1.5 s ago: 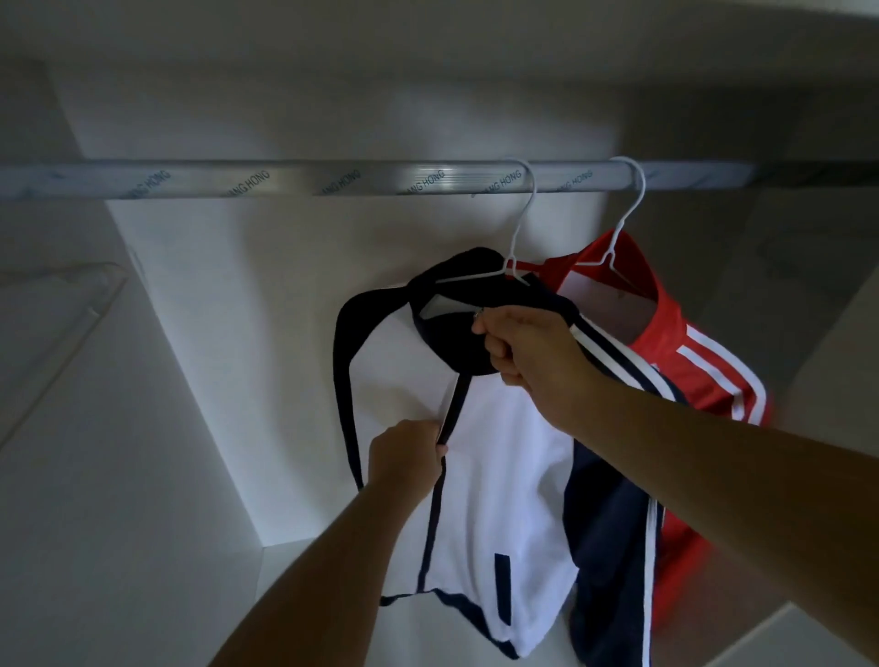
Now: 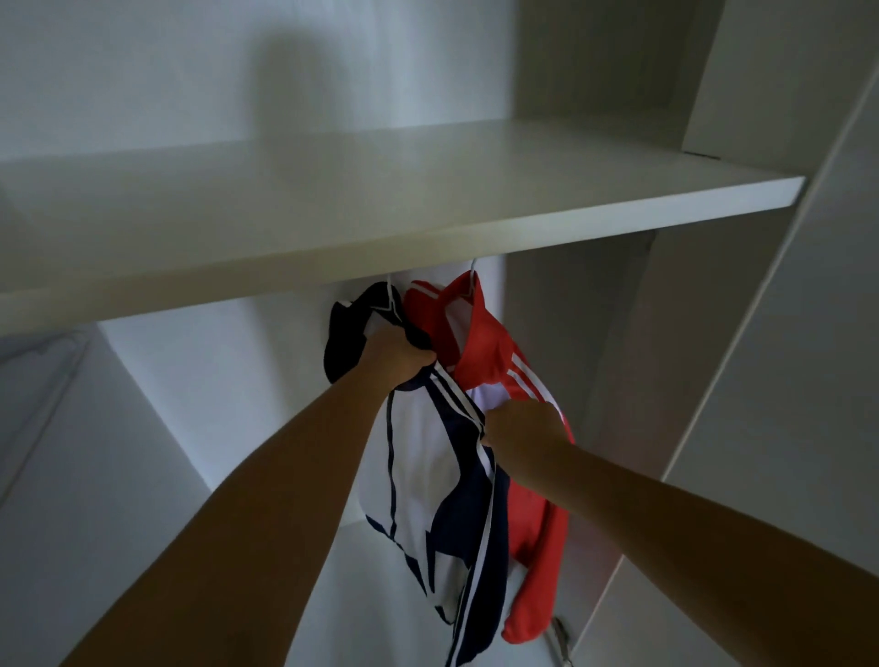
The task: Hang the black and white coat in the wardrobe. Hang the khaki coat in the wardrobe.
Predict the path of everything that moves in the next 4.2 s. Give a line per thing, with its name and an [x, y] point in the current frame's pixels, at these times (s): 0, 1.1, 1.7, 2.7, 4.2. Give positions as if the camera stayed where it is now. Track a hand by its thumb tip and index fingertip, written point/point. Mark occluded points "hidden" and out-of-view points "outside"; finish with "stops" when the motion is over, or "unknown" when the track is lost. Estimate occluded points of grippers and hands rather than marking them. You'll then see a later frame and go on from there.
black and white jacket: [433, 468] [403, 462] [416, 488] hidden hidden
red jacket with white stripes: [511, 392] [480, 439] [485, 454] hidden hidden
left hand: [434, 352]/[416, 351] [413, 336]/[394, 329] [424, 349]/[406, 348] unknown
right hand: [498, 425]/[500, 430] [504, 378]/[527, 361] [538, 395]/[541, 387] unknown

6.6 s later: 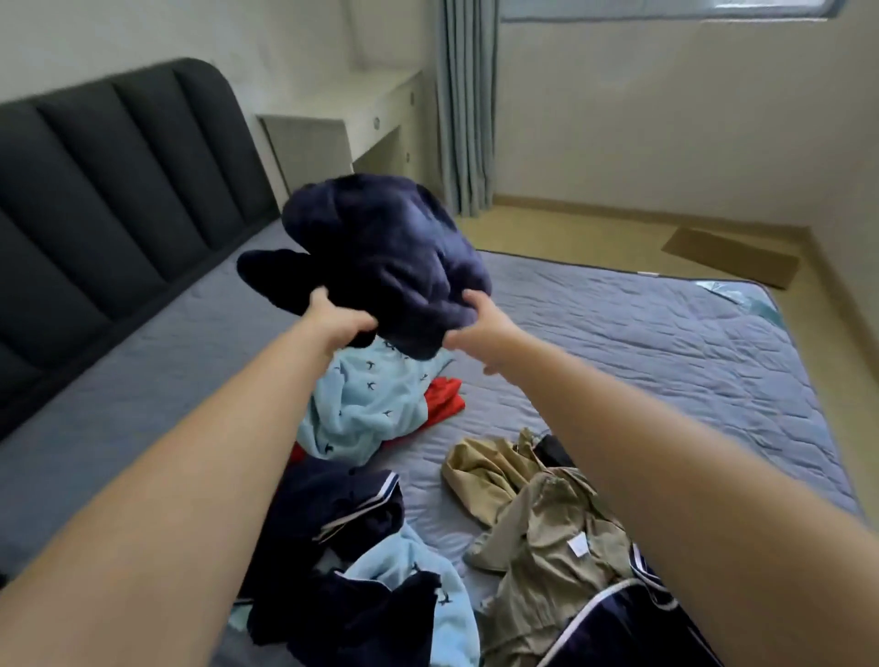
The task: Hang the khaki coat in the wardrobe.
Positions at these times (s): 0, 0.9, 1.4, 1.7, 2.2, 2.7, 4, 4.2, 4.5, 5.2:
navy velvet garment: [378, 254] [353, 349] stops
navy garment with white trim: [635, 626] outside outside outside [570, 555] [362, 389] [311, 482] stops
khaki hooded coat: [549, 564] [549, 564] [549, 564] [549, 564] [549, 564] [549, 564] [587, 628] [594, 626] [610, 637] [596, 629]
left hand: [370, 309]/[325, 285] [593, 663]/[579, 619] [623, 644]/[633, 645] [674, 633]/[685, 615] [631, 565]/[626, 552] [404, 446]/[353, 367] [575, 650]/[563, 600] [573, 635]/[570, 628] outside outside
right hand: [443, 336]/[461, 290] outside/[706, 604] outside outside outside/[687, 650] [435, 377]/[380, 397] [676, 665]/[674, 625] outside outside outside

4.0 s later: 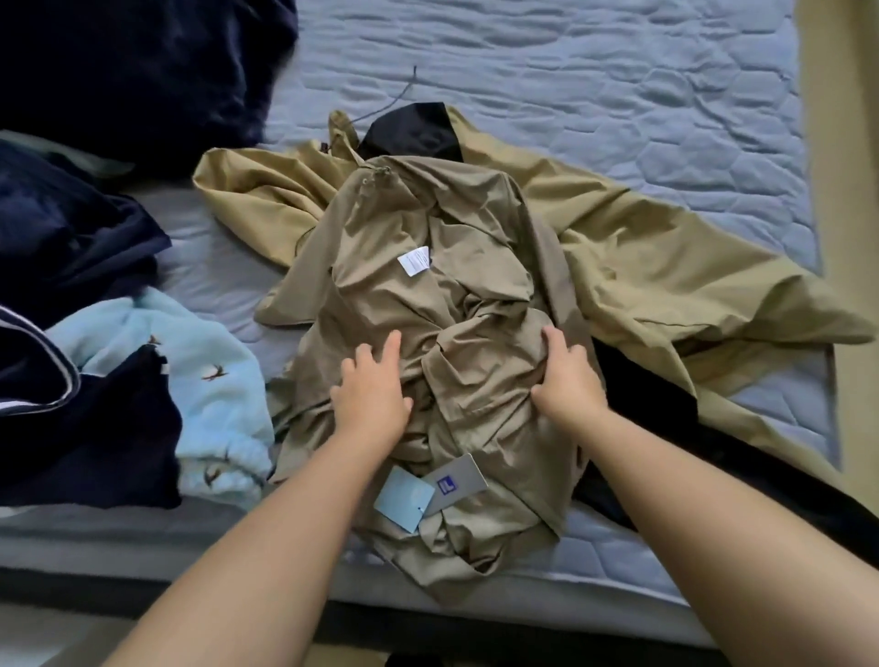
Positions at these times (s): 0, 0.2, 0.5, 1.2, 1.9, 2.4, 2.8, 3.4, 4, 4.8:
khaki hooded coat: [437, 364] [443, 360] [458, 367] [439, 363] [460, 384] hidden hidden hidden hidden hidden
left hand: [406, 392]/[392, 338] [397, 377]/[398, 369] [368, 421]/[369, 421] [475, 534]/[474, 506] [452, 514]/[450, 389] unknown
right hand: [538, 379]/[543, 336] [559, 415]/[553, 412] [682, 492]/[672, 493] [556, 433]/[557, 433] unknown

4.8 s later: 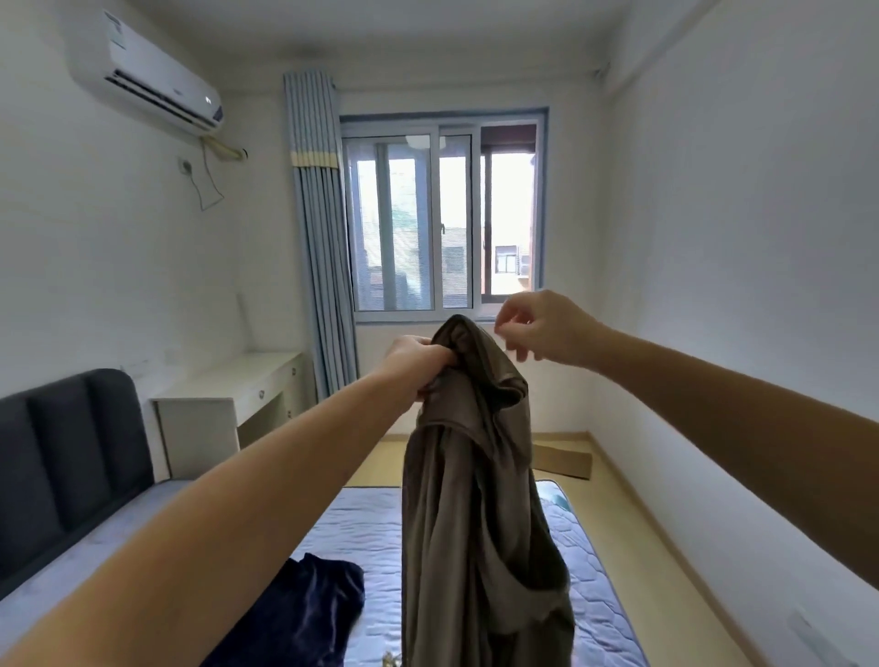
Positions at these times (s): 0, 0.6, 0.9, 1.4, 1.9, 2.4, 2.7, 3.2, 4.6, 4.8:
khaki hooded coat: [478, 509] [460, 510] [455, 518] [468, 499] [473, 474] [480, 553] [500, 562] outside outside outside
left hand: [456, 360]/[457, 361] [449, 331]/[454, 340] [349, 343]/[349, 350] [297, 338]/[304, 338] [275, 311]/[284, 296] [331, 403]/[332, 415] [369, 386]/[364, 403] [459, 574]/[449, 559] outside outside
right hand: [498, 330]/[497, 334] [493, 387]/[482, 391] [569, 345]/[562, 348] [653, 337]/[635, 346] [648, 314]/[636, 313] [630, 403]/[619, 401] [632, 370]/[631, 368] [533, 554]/[524, 525] outside outside

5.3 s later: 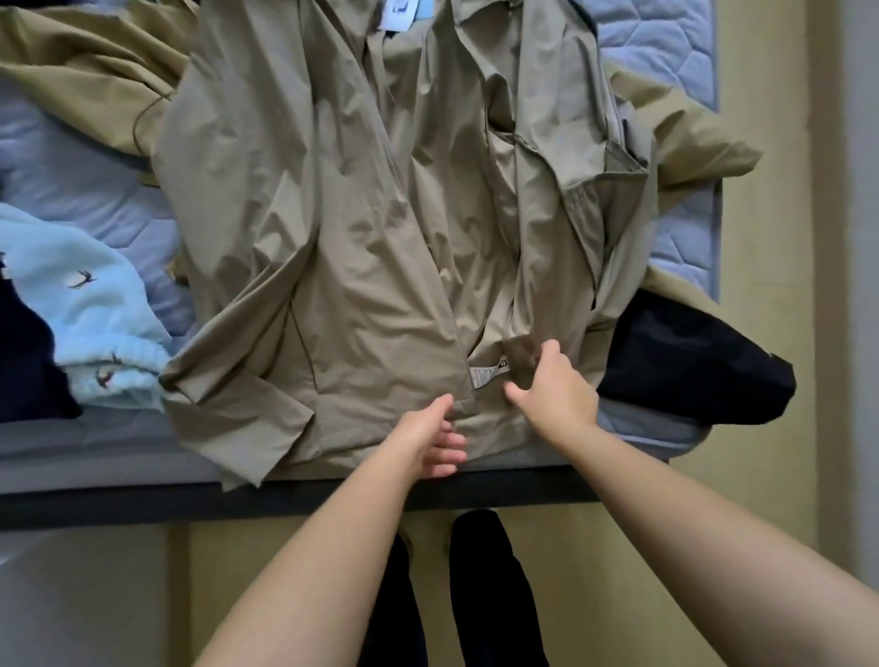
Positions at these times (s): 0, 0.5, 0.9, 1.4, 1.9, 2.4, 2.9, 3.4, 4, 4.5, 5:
khaki hooded coat: [412, 227] [408, 234] [408, 218] [418, 208] [417, 224] [402, 221] [390, 242] [413, 225] [423, 226] [422, 255] [421, 265]
left hand: [451, 400]/[456, 429] [429, 410]/[425, 422] [389, 403]/[389, 405] [376, 398]/[378, 398] [384, 385]/[389, 384] [341, 387]/[346, 382] [351, 392]/[357, 389] [351, 405]/[359, 400] [373, 427]/[381, 427] [413, 424]/[412, 423] [396, 382]/[418, 379]
right hand: [511, 379]/[542, 360] [562, 384]/[584, 383] [552, 397]/[574, 411] [680, 450]/[692, 445] [551, 364]/[545, 353] [490, 440]/[477, 434] [529, 365]/[539, 356] [700, 399]/[713, 412] [527, 439]/[543, 439] [478, 418]/[477, 429] [455, 415]/[456, 416]

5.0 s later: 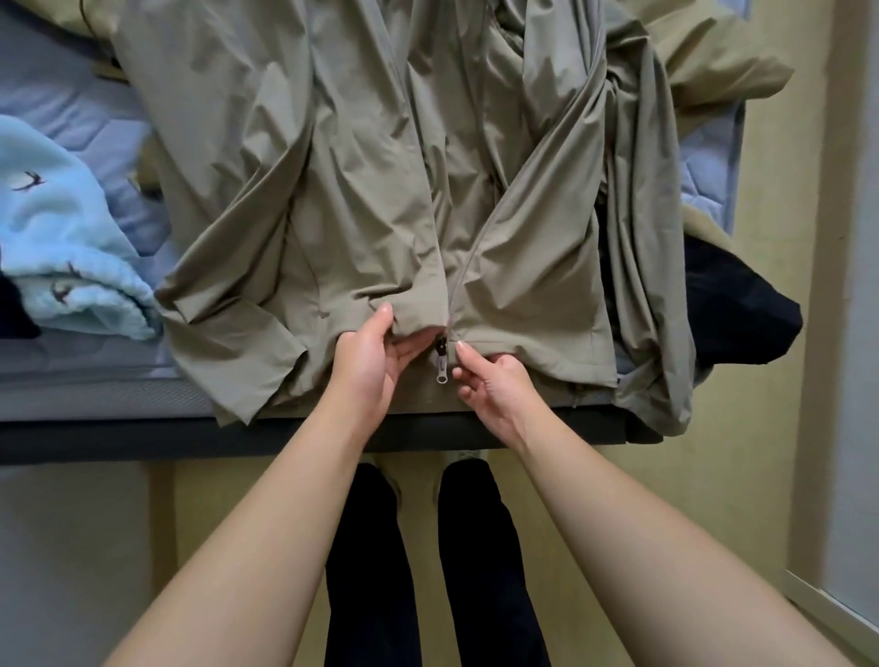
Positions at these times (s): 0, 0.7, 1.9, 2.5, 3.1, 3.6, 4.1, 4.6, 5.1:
khaki hooded coat: [419, 179] [420, 175] [416, 178] [420, 184] [420, 185] [426, 192] [390, 128] [400, 125] [382, 62]
left hand: [390, 308]/[413, 307] [388, 325]/[403, 334] [452, 328]/[450, 341] [460, 329]/[463, 337] [457, 335]/[438, 381] [467, 356]/[439, 393] [448, 347]/[419, 382] [401, 376]/[371, 408] [434, 259]/[404, 251]
right hand: [452, 346]/[453, 348] [454, 336]/[457, 341] [484, 346]/[477, 340] [484, 347]/[481, 344] [487, 352]/[493, 349] [487, 359]/[480, 365] [457, 369]/[472, 394] [503, 255]/[499, 261] [461, 205]/[471, 217]

